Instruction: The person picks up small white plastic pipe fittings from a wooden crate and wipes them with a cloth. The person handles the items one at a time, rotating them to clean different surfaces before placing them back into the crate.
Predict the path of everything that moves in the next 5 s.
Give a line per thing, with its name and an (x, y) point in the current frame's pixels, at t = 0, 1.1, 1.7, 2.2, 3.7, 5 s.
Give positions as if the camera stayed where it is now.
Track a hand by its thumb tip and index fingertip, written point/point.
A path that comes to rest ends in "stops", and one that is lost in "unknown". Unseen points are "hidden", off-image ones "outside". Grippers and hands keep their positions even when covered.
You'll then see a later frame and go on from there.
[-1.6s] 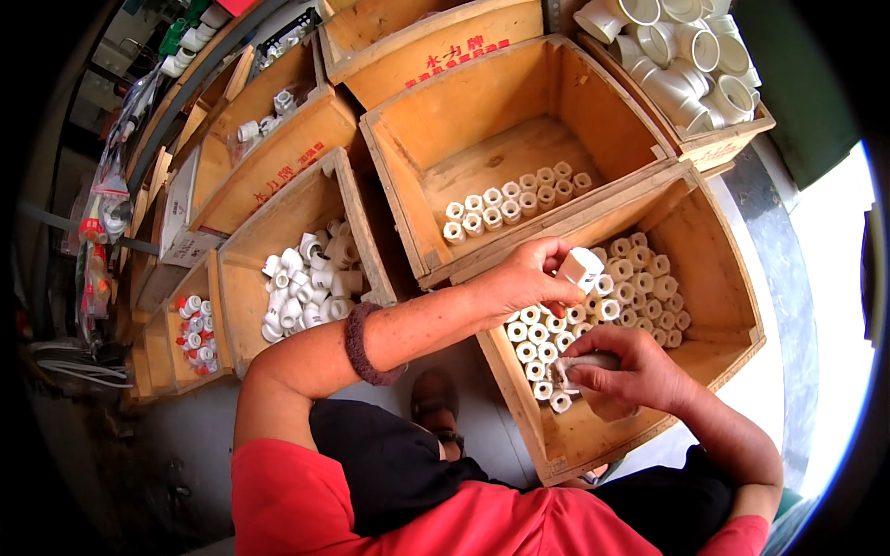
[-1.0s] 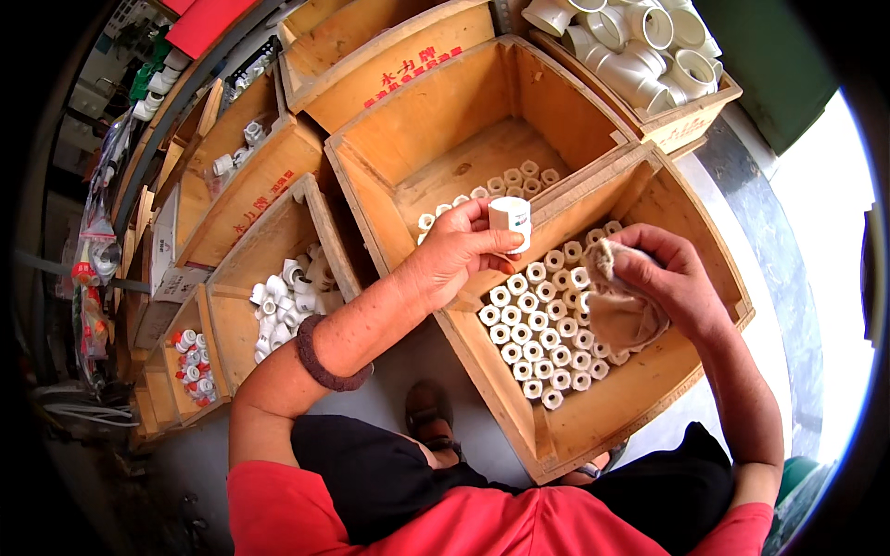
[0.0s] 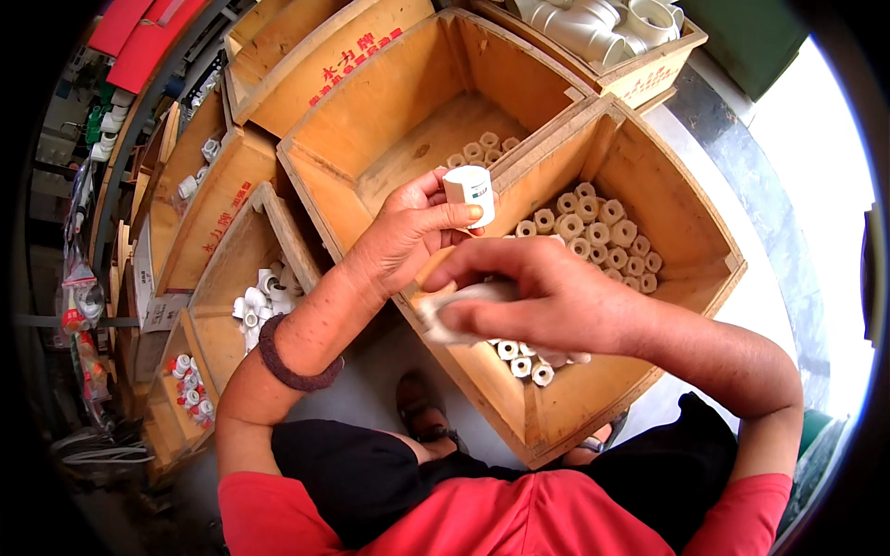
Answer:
beige wiping cloth: (470, 309) (353, 376) (334, 417) (393, 390) (589, 238) (577, 264)
small white pipe fitting: (470, 196) (468, 198) (476, 199) (481, 205) (484, 218) (508, 221)
left hand: (477, 205)/(478, 180) (473, 211)/(478, 179) (484, 215)/(485, 183) (485, 221)/(491, 192) (490, 234)/(498, 203) (510, 244)/(526, 189)
right hand: (456, 323)/(442, 291) (350, 379)/(329, 346) (331, 436)/(308, 389) (387, 398)/(371, 373) (563, 175)/(541, 163) (567, 201)/(548, 203)

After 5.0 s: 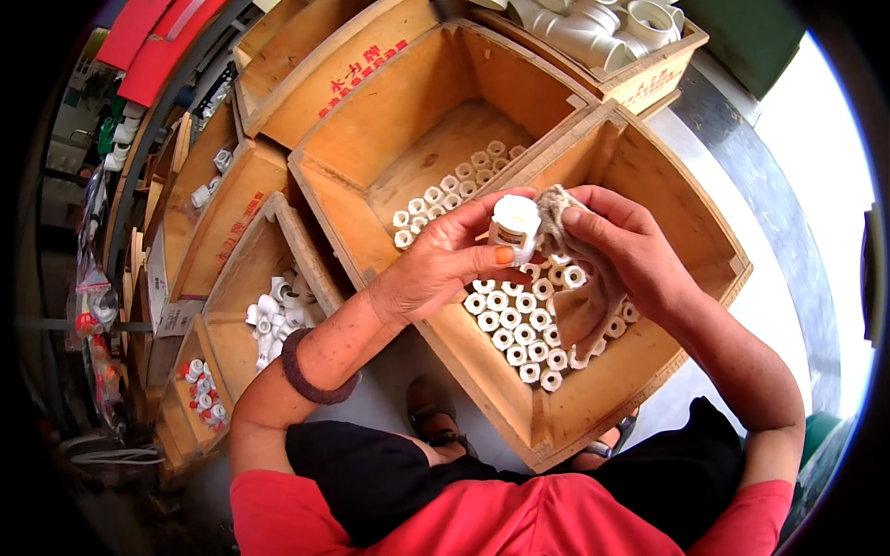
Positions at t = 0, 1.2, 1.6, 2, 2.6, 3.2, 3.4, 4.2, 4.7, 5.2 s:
beige wiping cloth: (581, 271) (584, 259) (603, 291) (595, 291) (596, 228) (564, 316) (590, 274) (574, 315) (602, 260) (597, 272)
small white pipe fitting: (513, 229) (529, 266) (553, 277) (541, 262) (536, 264) (541, 321) (562, 301) (555, 329) (546, 294) (540, 274)
left hand: (515, 252)/(531, 197) (525, 298)/(536, 244) (544, 305)/(557, 248) (536, 284)/(545, 239) (541, 290)/(537, 250) (563, 353)/(569, 307) (562, 325)/(560, 282) (560, 357)/(561, 318) (546, 314)/(546, 277) (544, 300)/(551, 264)
right hand: (571, 209)/(553, 211) (580, 270)/(573, 242) (581, 233)/(573, 248) (582, 233)/(570, 248) (590, 225)/(585, 201) (561, 330)/(554, 299) (588, 281)/(581, 255) (569, 329)/(567, 303) (590, 269)/(590, 243) (586, 284)/(586, 257)

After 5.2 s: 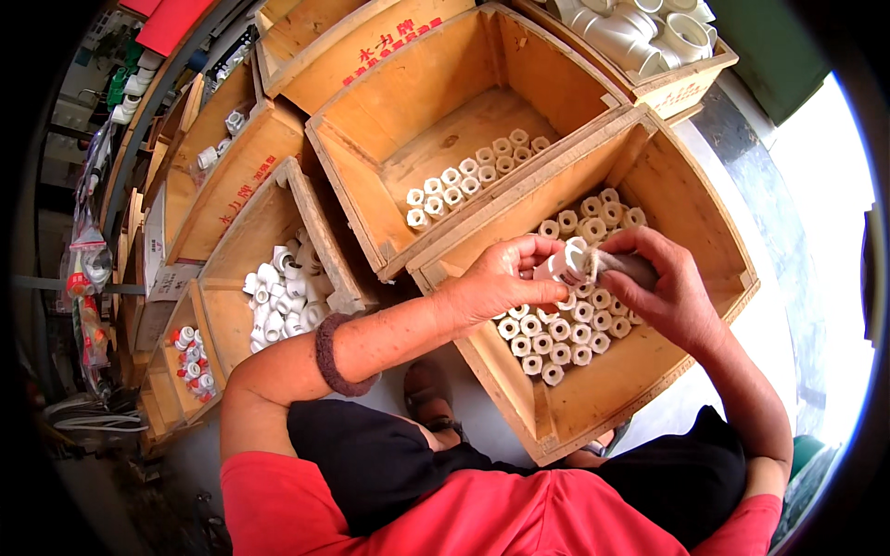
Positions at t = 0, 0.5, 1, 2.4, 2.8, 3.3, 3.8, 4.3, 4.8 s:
beige wiping cloth: (622, 268) (628, 255) (614, 288) (641, 222) (712, 189) stops
small white pipe fitting: (563, 264) (566, 291) (570, 323) (559, 216) (548, 260) (540, 266) (545, 266) (548, 265) (563, 263)
left hand: (566, 291)/(573, 256) (567, 319)/(577, 279) (569, 350)/(584, 313) (567, 205)/(571, 200) (563, 269)/(552, 249) (545, 282)/(540, 252) (548, 280)/(544, 253) (549, 280)/(546, 249) (574, 288)/(557, 254)
right hand: (609, 279)/(611, 252) (619, 265)/(620, 236) (611, 300)/(612, 277) (641, 234)/(651, 211) (709, 182)/(713, 176) stops

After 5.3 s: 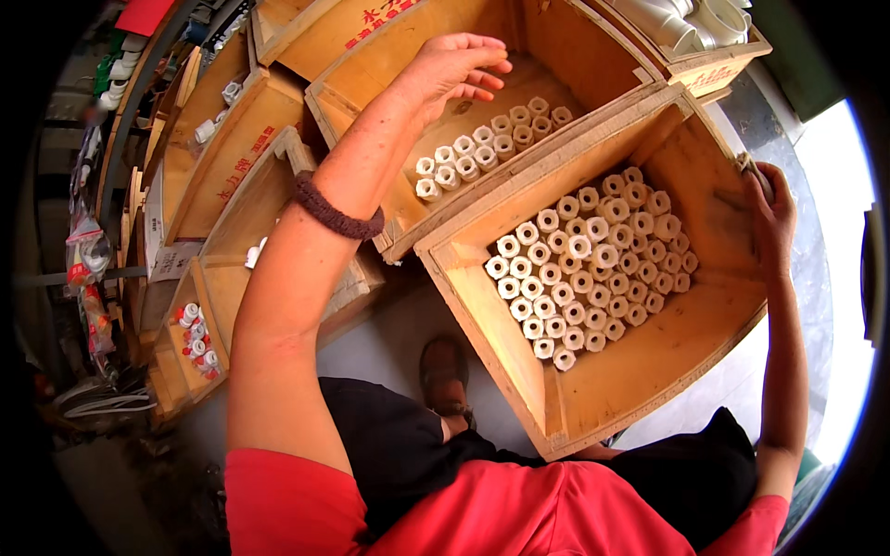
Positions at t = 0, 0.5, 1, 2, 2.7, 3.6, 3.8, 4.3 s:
beige wiping cloth: (744, 197) (747, 210) (751, 207) (748, 186) (604, 177) (570, 154) (564, 174) (554, 191)
small white pipe fitting: (538, 106) (538, 106) (540, 111) (564, 61) (557, 168) (522, 165) (512, 155) (506, 150)
left hand: (504, 52)/(501, 51) (515, 95)/(510, 88) (536, 120)/(547, 103) (568, 84)/(569, 53) (572, 194)/(584, 150) (540, 199)/(549, 139) (524, 194)/(529, 128) (517, 190)/(520, 124)
right hand: (749, 174)/(752, 169) (761, 179)/(760, 177) (764, 177)/(762, 176) (754, 170)/(756, 169) (600, 190)/(610, 159) (570, 164)/(569, 124) (566, 188)/(559, 149) (555, 209)/(560, 172)

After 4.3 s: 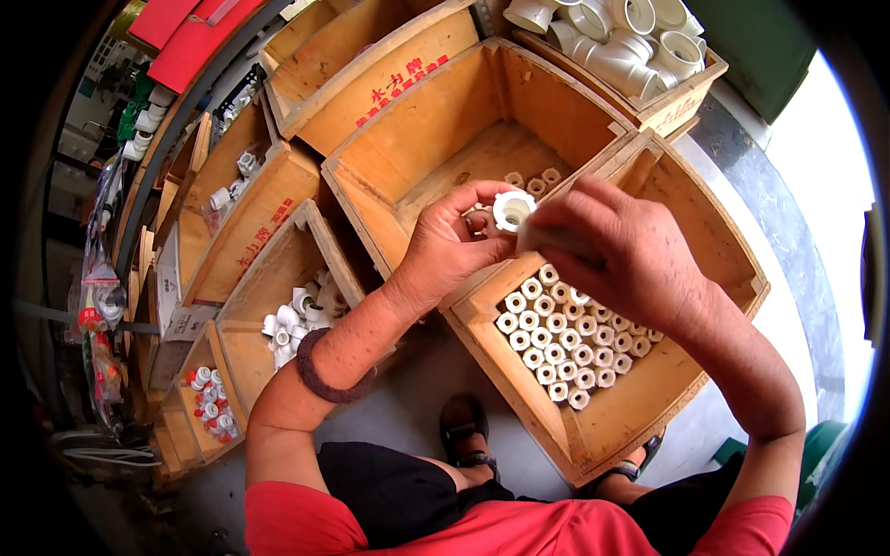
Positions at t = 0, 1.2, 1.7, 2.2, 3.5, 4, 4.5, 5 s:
beige wiping cloth: (553, 242) (591, 205) (612, 228) (626, 255) (609, 349) (614, 352) (611, 344) (615, 366)
small white pipe fitting: (512, 214) (530, 242) (518, 229) (545, 248) (588, 324) (591, 321) stops
left hand: (522, 246)/(519, 191) (536, 271)/(541, 217) (524, 263)/(528, 208) (550, 282)/(555, 222) (539, 385)/(549, 363) (539, 386)/(547, 365) (539, 386)/(548, 366) (549, 255)/(549, 241)
right hand: (556, 256)/(557, 225) (577, 217)/(581, 189) (601, 241)/(601, 218) (582, 267)/(605, 246) (604, 323)/(616, 325) (597, 325)/(610, 329) (593, 321)/(606, 328) (604, 373)/(615, 369)

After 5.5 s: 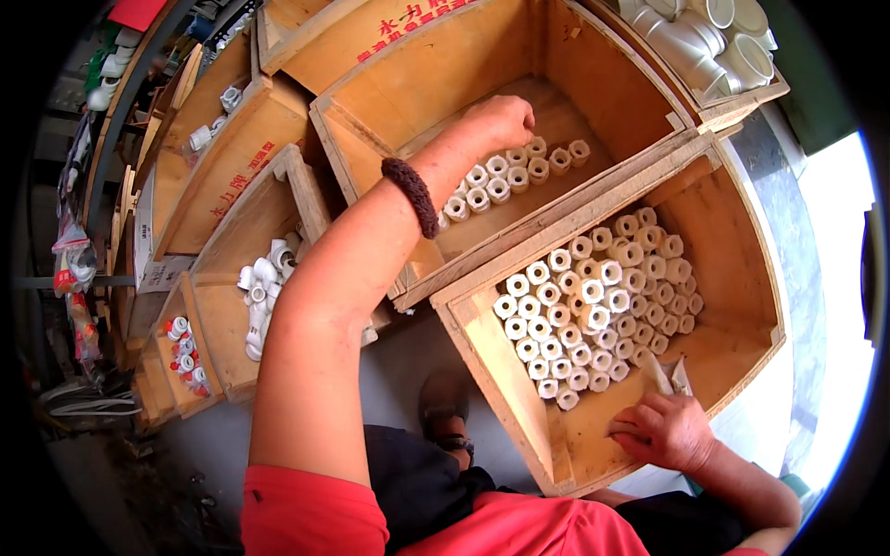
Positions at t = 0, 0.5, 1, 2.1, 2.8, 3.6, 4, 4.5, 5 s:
beige wiping cloth: (662, 392) (666, 388) (667, 385) (662, 389) (700, 357) (718, 342) (700, 352) (716, 390) (730, 366)
small white pipe fitting: (535, 146) (539, 150) (534, 142) (568, 82) (635, 303) (643, 309) (644, 336) (640, 367) (648, 361)
left hand: (528, 138)/(527, 123) (534, 157)/(541, 135) (529, 150)/(535, 132) (573, 106)/(571, 71) (634, 346)/(668, 290) (633, 359)/(660, 286) (643, 380)/(672, 308) (637, 414)/(684, 337) (631, 408)/(667, 330)
right hand: (624, 436)/(625, 426) (621, 445)/(628, 428) (621, 442)/(627, 427) (622, 434)/(626, 413) (696, 367)/(718, 338) (718, 356)/(728, 334) (710, 377)/(721, 356) (711, 395)/(732, 362) (727, 377)/(743, 354)

